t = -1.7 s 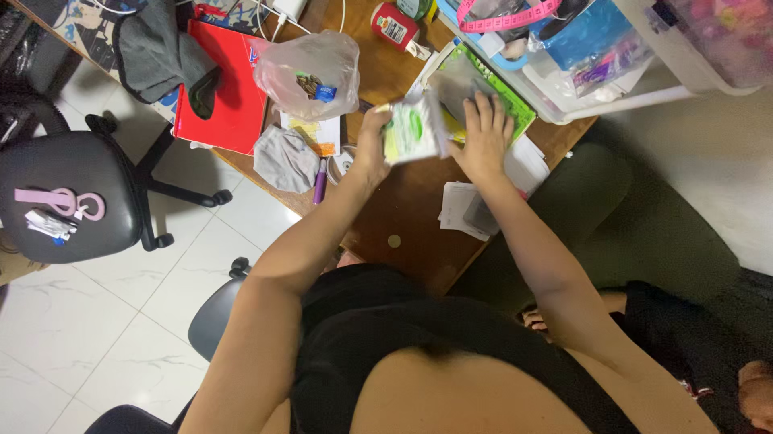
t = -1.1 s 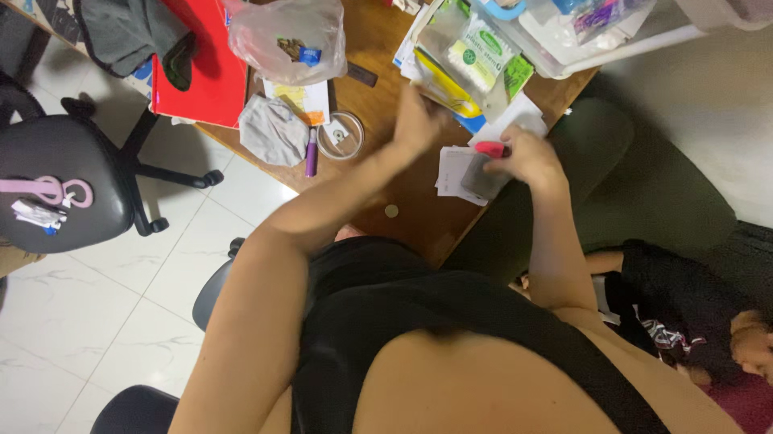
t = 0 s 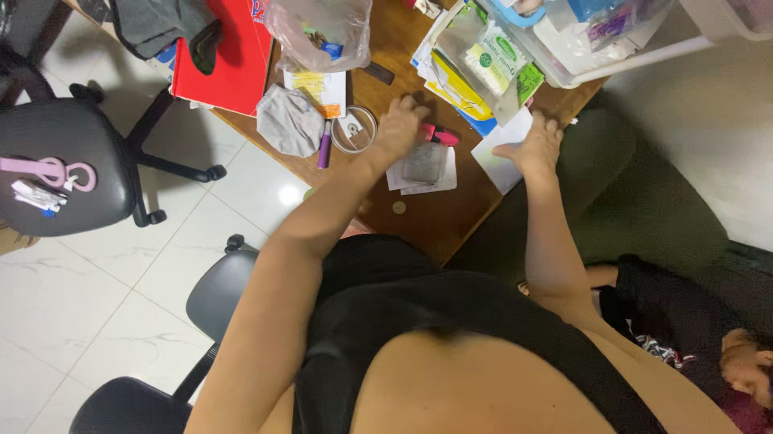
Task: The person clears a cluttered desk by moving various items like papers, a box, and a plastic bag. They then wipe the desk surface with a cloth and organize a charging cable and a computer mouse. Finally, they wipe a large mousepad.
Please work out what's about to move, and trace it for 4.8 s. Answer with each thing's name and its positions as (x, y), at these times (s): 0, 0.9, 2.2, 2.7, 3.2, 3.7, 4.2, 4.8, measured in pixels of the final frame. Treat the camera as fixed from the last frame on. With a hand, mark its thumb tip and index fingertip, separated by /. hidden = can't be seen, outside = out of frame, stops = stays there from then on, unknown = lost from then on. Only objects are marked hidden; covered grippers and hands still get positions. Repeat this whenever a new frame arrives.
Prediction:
pink highlighter: (441, 135) (400, 86) stops
small gray translucent box: (423, 164) (426, 171) (409, 134) (415, 137) (412, 109) (421, 118) (426, 120) (429, 122)
small stack of white printed papers: (417, 177) (413, 186) (419, 110) (418, 107) (404, 82) (401, 91) (413, 87) (414, 88)
folded white paper sheet: (504, 153) (468, 167) (431, 102) (427, 98) (433, 68) (433, 78) (444, 70) (444, 72)
left hand: (421, 134)/(428, 110) (427, 191)/(408, 142) (420, 152)/(390, 112) (424, 152)/(395, 123) (401, 102)/(388, 91) (414, 111)/(383, 99) (427, 113)/(398, 93) (429, 114)/(401, 102)
right hand: (499, 152)/(537, 112) (469, 160)/(463, 152) (450, 118)/(451, 95) (441, 119)/(436, 100) (495, 92)/(496, 90) (535, 81)/(539, 85) (527, 81)/(528, 86) (533, 74)/(531, 80)

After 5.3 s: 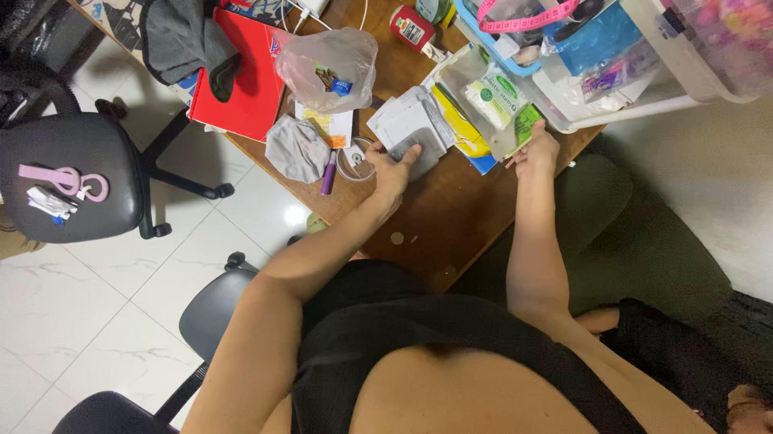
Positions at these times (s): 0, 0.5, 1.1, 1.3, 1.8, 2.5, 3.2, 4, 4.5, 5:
small gray translucent box: (418, 152) (442, 138) (447, 144) (447, 175) (451, 174) (415, 115) (398, 76) (413, 50) (424, 46) (414, 46)
small stack of white printed papers: (401, 124) (422, 113) (446, 112) (446, 112) (446, 112) hidden hidden hidden hidden hidden
folded white paper sheet: (428, 111) (432, 95) (436, 102) (436, 102) (436, 102) hidden hidden hidden hidden hidden
clear pouch with green card: (486, 101) (485, 98) (484, 99) (487, 98) (483, 101) (473, 85) (466, 99) stops
red bottle with white cap: (413, 28) (413, 28) (413, 28) (413, 28) (413, 28) (413, 28) (413, 28) (434, 63) (435, 73) (447, 53)
left hand: (417, 147)/(382, 142) (439, 134)/(408, 132) (436, 145)/(436, 139) (437, 169)/(446, 151) (457, 163)/(461, 132) (403, 117)/(397, 105) (393, 77)/(376, 67) (406, 47)/(388, 37) (422, 82)/(404, 55) (420, 115)/(411, 89)
right hand: (540, 119)/(528, 124) (546, 120)/(534, 118) (546, 121)/(534, 117) (542, 122)/(530, 118) (536, 124)/(525, 125) (452, 129)/(480, 91) (452, 110)/(451, 98) (452, 62)/(443, 35) (445, 58)/(439, 38) (519, 154)/(541, 141)

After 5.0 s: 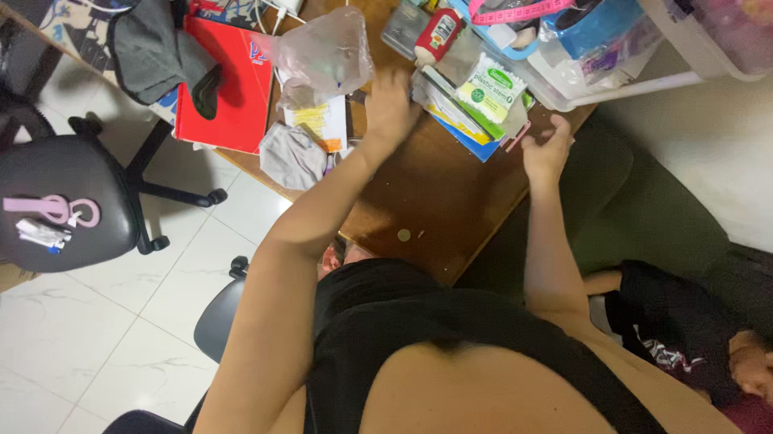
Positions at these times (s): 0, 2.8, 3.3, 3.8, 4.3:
round clear plastic lid: (356, 158) (356, 158) (354, 162) (487, 81) (499, 72)
purple marker: (327, 177) (327, 177) (326, 182) (323, 159) (349, 158)
left hand: (416, 104)/(404, 79) (395, 27)/(393, 11) (336, 199)/(318, 173) (320, 173)/(318, 171) (346, 162)/(354, 164)
right hand: (522, 134)/(545, 118) (517, 66)/(516, 60) (359, 185)/(354, 139) (464, 101)/(493, 72) (367, 174)/(367, 143)

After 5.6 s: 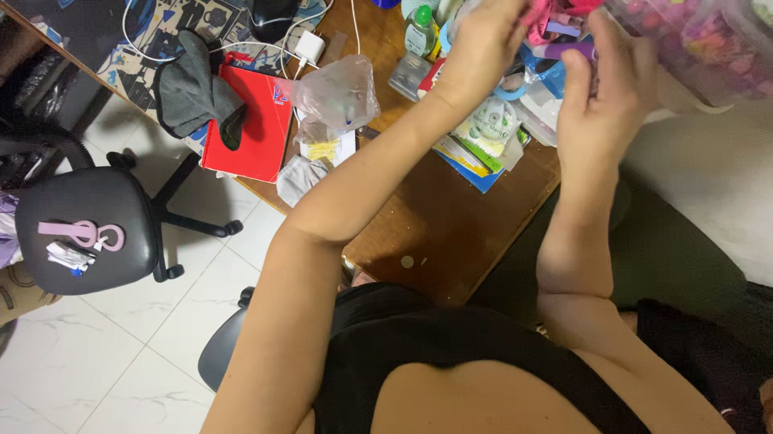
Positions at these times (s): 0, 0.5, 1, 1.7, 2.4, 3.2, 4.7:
translucent plastic bag: (336, 96) (336, 96) (336, 96) (336, 96) (336, 96) (336, 96) (302, 156)
left hand: (534, 16)/outside (525, 65)/(544, 23) (429, 150)/(425, 143) (323, 242)/(315, 233) (417, 270)/(425, 269) (340, 90)/(334, 88) (316, 190)/(316, 185)
right hand: (572, 59)/(597, 23) (565, 62)/(577, 37) (518, 122)/(532, 120) (392, 261)/(396, 250) (420, 201)/(420, 197) (400, 161)/(409, 155) (345, 141)/(345, 136)

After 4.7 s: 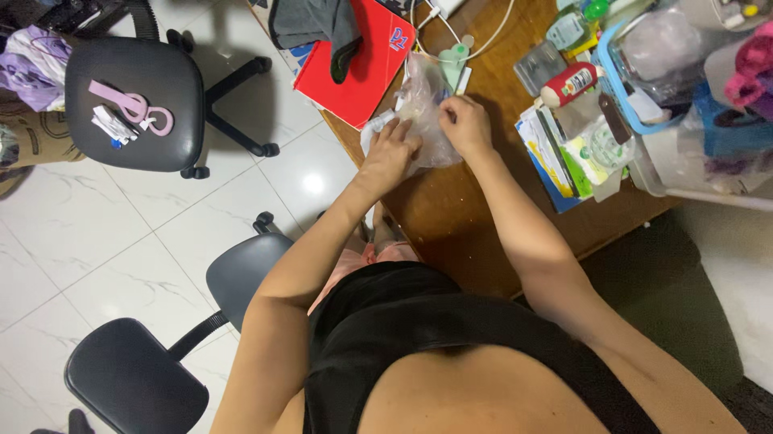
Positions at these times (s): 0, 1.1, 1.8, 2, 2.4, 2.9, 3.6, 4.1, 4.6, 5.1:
translucent plastic bag: (425, 115) (484, 73) stops
dark gray cloth: (316, 27) (316, 27) (316, 27) hidden hidden hidden (370, 36) (364, 43) (413, 173) (425, 163)
red notebook: (359, 70) (359, 70) (359, 70) (359, 70) (359, 70) (359, 70) (359, 70) (359, 70) (393, 83) (410, 85)
white paper with colorful highlighting: (444, 136) (444, 136) (444, 136) (444, 136) (444, 136) (444, 136) (444, 136) (444, 136) (444, 136) (469, 140)
left hand: (408, 153)/(412, 148) (371, 47)/(363, 29) outside outside outside outside (346, 45)/(325, 13) (353, 56)/(349, 36) (361, 112)/(348, 91) (390, 111)/(353, 87)
right hand: (443, 114)/(444, 108) outside outside outside outside outside (376, 40)/(375, 23) (490, 123)/(492, 118) (419, 185)/(433, 160) (471, 140)/(484, 131)

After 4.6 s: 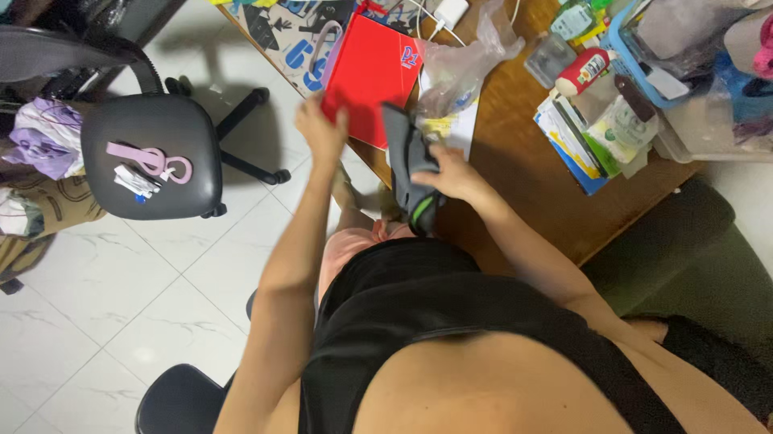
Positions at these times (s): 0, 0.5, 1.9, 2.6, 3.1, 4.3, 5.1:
dark gray cloth: (411, 166) (421, 155) (421, 155) (421, 155) (421, 155) hidden hidden
red notebook: (372, 80) (389, 79) (319, 151) (320, 153) (328, 151) outside outside
white paper with colorful highlighting: (449, 128) (457, 121) (332, 163) (334, 171) (336, 171) outside outside
left hand: (348, 116)/(332, 97) (377, 109)/(336, 92) (313, 171)/(309, 160) (319, 179)/(315, 169) (322, 177)/(318, 167) outside outside
right hand: (417, 177)/(427, 150) (463, 123)/(474, 112) (388, 104)/(383, 94) (396, 75)/(399, 62) (395, 73)/(401, 55) outside outside

